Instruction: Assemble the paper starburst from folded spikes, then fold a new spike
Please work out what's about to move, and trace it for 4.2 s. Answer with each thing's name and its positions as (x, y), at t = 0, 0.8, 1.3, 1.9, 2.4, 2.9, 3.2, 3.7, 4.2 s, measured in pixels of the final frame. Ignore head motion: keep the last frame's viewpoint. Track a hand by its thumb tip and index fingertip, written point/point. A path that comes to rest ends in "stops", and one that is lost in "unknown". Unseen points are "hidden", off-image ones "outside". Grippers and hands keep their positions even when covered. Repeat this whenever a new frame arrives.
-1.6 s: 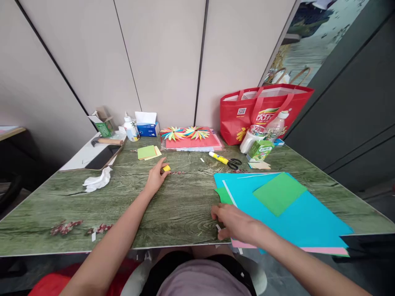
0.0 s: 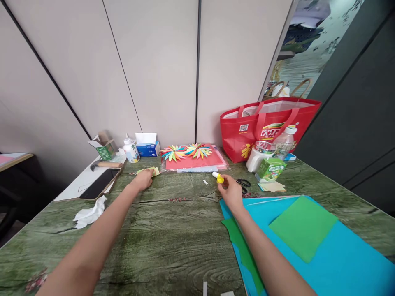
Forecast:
yellow glue stick cap: (220, 179) (211, 188) (211, 186) (192, 189) (190, 190) (189, 190) (185, 189) stops
yellow glue stick: (217, 175) (223, 179) (224, 179) (219, 180) (194, 191) (195, 192) (191, 192) (186, 193) (187, 192)
stack of small colored paper squares: (154, 172) (193, 208) (191, 212) stops
small light green paper square: (150, 170) (188, 203) (189, 210) stops
left hand: (150, 179)/(153, 176) (193, 219)/(194, 217) (211, 192)/(210, 183) (199, 193)/(195, 188) (194, 197)/(194, 189) (193, 195)/(193, 189) (189, 196)/(190, 189) (185, 194)/(188, 189) (185, 195)/(189, 191)
right hand: (219, 184)/(219, 178) (226, 185)/(226, 176) (225, 183)/(224, 178) (218, 176)/(214, 181) (200, 192)/(196, 199) (196, 200)/(197, 191) (202, 189)/(189, 207) (196, 195)/(192, 204) (200, 192)/(193, 202)

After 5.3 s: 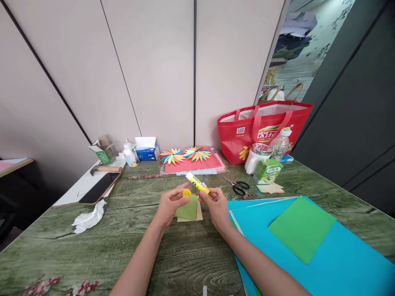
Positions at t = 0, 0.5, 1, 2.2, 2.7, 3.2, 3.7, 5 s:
yellow glue stick cap: (186, 193) (182, 192) (183, 195) (232, 180) (227, 171) stops
yellow glue stick: (198, 184) (198, 190) (197, 191) (224, 183) stops
narrow white paper strip: (205, 290) (205, 290) (205, 290) (205, 290) (205, 290) (205, 290) outside hidden
left hand: (190, 199)/(189, 191) (189, 199)/(187, 188) (191, 199)/(189, 190) (190, 205)/(179, 186) (194, 231)/(188, 196) (194, 226)/(188, 196) (195, 223)/(189, 195) (183, 208)/(185, 202)
right hand: (201, 193)/(207, 191) (207, 187)/(207, 184) (204, 189)/(206, 185) (218, 185)/(222, 180) (222, 183)/(227, 179) (203, 194)/(200, 186) outside/(196, 264) unknown

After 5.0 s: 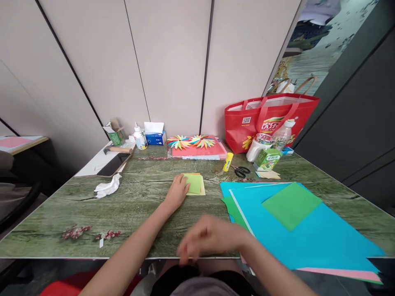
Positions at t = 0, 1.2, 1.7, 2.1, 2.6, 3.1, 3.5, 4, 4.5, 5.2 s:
stack of small colored paper squares: (195, 185) (198, 175) (196, 180) (194, 183) (194, 187) (189, 185) (188, 188) (187, 190) (184, 191) (186, 180)
small light green paper square: (194, 184) (197, 176) (195, 181) (195, 183) (194, 187) (189, 185) (188, 188) (187, 188) (185, 189) (186, 179)
left hand: (188, 183)/(189, 179) (185, 182)/(183, 172) (187, 179)/(186, 174) (190, 180)/(191, 176) (187, 176)/(192, 178) (181, 173)/(185, 172) (183, 174)/(185, 175) stops

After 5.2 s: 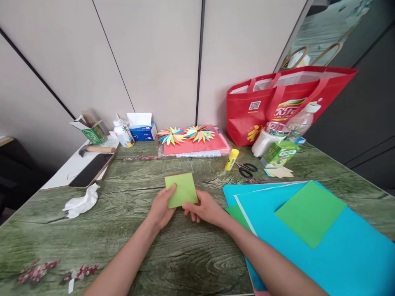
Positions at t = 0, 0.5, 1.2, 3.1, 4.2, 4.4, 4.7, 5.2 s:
stack of small colored paper squares: (181, 191) (178, 190) (177, 194) (181, 180) stops
small light green paper square: (181, 190) (179, 188) (189, 178) (175, 180) (176, 180) (178, 180) (182, 181) (192, 184)
left hand: (177, 185)/(182, 186) (174, 184)/(178, 179) (174, 181)/(181, 180) (175, 193)/(176, 186) (177, 194)/(177, 185) (179, 193)/(179, 186) (182, 194)/(183, 188) (191, 200)/(186, 182)
right hand: (183, 204)/(187, 204) (200, 183)/(200, 193) (201, 181)/(202, 185) unknown

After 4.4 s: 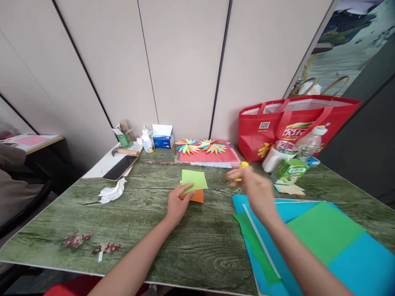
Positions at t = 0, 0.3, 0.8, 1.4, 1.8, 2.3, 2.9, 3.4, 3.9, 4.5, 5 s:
small light green paper square: (194, 180) (197, 181) (206, 184) (204, 191) stops
left hand: (193, 191)/(194, 185) (196, 191)/(198, 187) (204, 197)/(200, 182) (202, 194)/(194, 178) (201, 192)/(201, 190) stops

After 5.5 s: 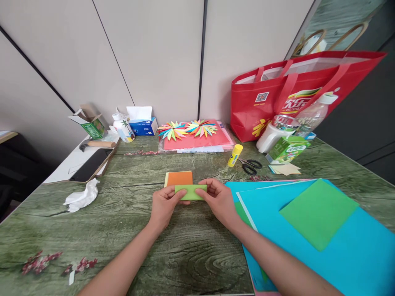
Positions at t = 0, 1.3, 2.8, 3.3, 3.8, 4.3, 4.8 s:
small light green paper square: (191, 192) (194, 188) (205, 149) (194, 193) (194, 193) (195, 190) (195, 189)
left hand: (187, 191)/(188, 188) (185, 191)/(186, 186) (204, 196)/(209, 186) (193, 193)/(196, 190) (193, 191)/(196, 190) stops
right hand: (197, 189)/(199, 186) (199, 183)/(200, 187) (215, 144)/(215, 147) (197, 188)/(197, 191) (199, 188)/(198, 191) (196, 194)/(197, 186) (196, 195)/(201, 187)

